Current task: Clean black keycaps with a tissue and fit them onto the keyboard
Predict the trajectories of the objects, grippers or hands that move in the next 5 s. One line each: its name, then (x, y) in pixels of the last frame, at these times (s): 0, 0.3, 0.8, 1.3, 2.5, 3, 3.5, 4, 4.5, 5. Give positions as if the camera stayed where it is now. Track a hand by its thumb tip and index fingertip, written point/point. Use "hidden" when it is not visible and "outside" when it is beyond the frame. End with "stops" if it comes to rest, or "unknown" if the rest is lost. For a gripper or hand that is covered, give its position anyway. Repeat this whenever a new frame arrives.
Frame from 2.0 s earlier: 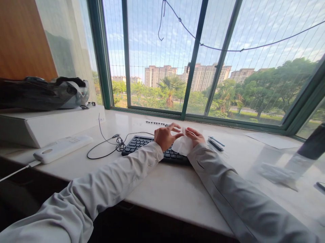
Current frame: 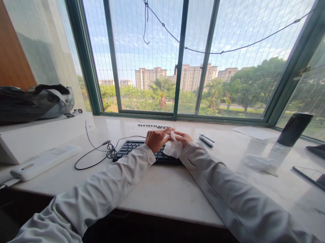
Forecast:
white tissue: (173, 147) (173, 147) (173, 146) (172, 145) hidden (180, 143) (176, 146) stops
black keycap: hidden hidden hidden hidden (171, 129) (164, 127) (169, 133) (169, 135) (160, 144) (159, 145)
left hand: (173, 139)/(174, 129) (173, 138)/(173, 129) (173, 138)/(174, 129) (174, 132)/(175, 125) (173, 133)/(172, 121) (166, 129)/(168, 122) (169, 136)/(172, 130) (170, 137)/(172, 134) (162, 144)/(162, 142) (160, 146)/(161, 143)

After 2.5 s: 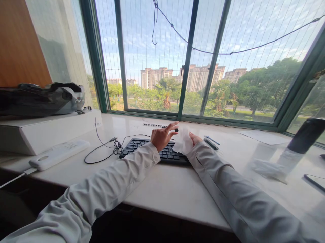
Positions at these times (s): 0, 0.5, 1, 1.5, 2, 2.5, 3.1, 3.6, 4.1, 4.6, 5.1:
black keycap: (177, 130) (169, 126) (174, 133) (174, 135) (164, 143) (164, 145) (164, 144) hidden hidden hidden hidden
left hand: (178, 133)/(178, 122) (171, 129)/(173, 122) (174, 136)/(178, 130) (175, 137)/(177, 134) (167, 144)/(167, 142) (164, 145)/(165, 143) (166, 145)/(165, 143) stops

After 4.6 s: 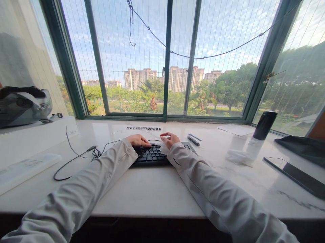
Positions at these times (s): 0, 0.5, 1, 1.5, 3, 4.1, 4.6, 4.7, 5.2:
white tissue: (165, 148) (164, 148) (165, 148) (165, 148) (161, 148) (160, 142) (164, 141) (163, 144) (162, 145)
left hand: (152, 146)/(149, 146) (152, 146)/(148, 146) (152, 147)/(148, 145) (152, 148)/(148, 144) (148, 135)/(142, 134) (148, 123)/(147, 124) (160, 136)/(159, 137) (161, 139)/(159, 140) (163, 138)/(161, 138)
right hand: (161, 138)/(161, 137) (161, 138)/(160, 137) (161, 138)/(161, 137) (161, 139)/(161, 137) (161, 139)/(160, 138) (166, 137)/(165, 135) (166, 133)/(166, 133) (165, 132)/(165, 133) (163, 135)/(162, 133)

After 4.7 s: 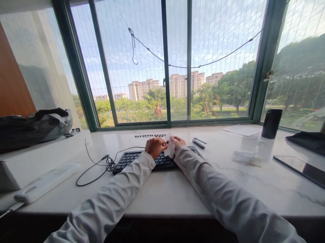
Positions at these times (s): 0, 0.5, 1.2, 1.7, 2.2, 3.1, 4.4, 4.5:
left hand: (167, 144)/(165, 145) (168, 143)/(167, 143) (168, 143)/(168, 141) (167, 141)/(166, 140) (167, 143)/(166, 141) (168, 146)/(165, 144) (167, 143)/(167, 139) (167, 143)/(166, 140)

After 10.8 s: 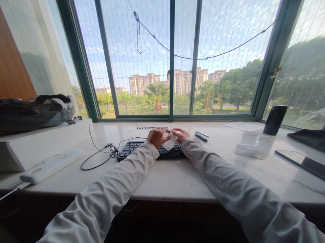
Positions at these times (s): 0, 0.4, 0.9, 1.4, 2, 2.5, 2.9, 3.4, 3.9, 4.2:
left hand: (170, 136)/(169, 132) (170, 137)/(171, 133) (171, 135)/(171, 131) (169, 132)/(169, 128) (163, 139)/(162, 137) (165, 143)/(164, 141) (164, 142)/(162, 141) (164, 143)/(162, 140) stops
right hand: (171, 130)/(173, 129) (169, 135)/(172, 134) (169, 131)/(170, 132) (180, 128)/(178, 129) (174, 137)/(174, 137) (173, 138)/(173, 139) (172, 139)/(172, 139) stops

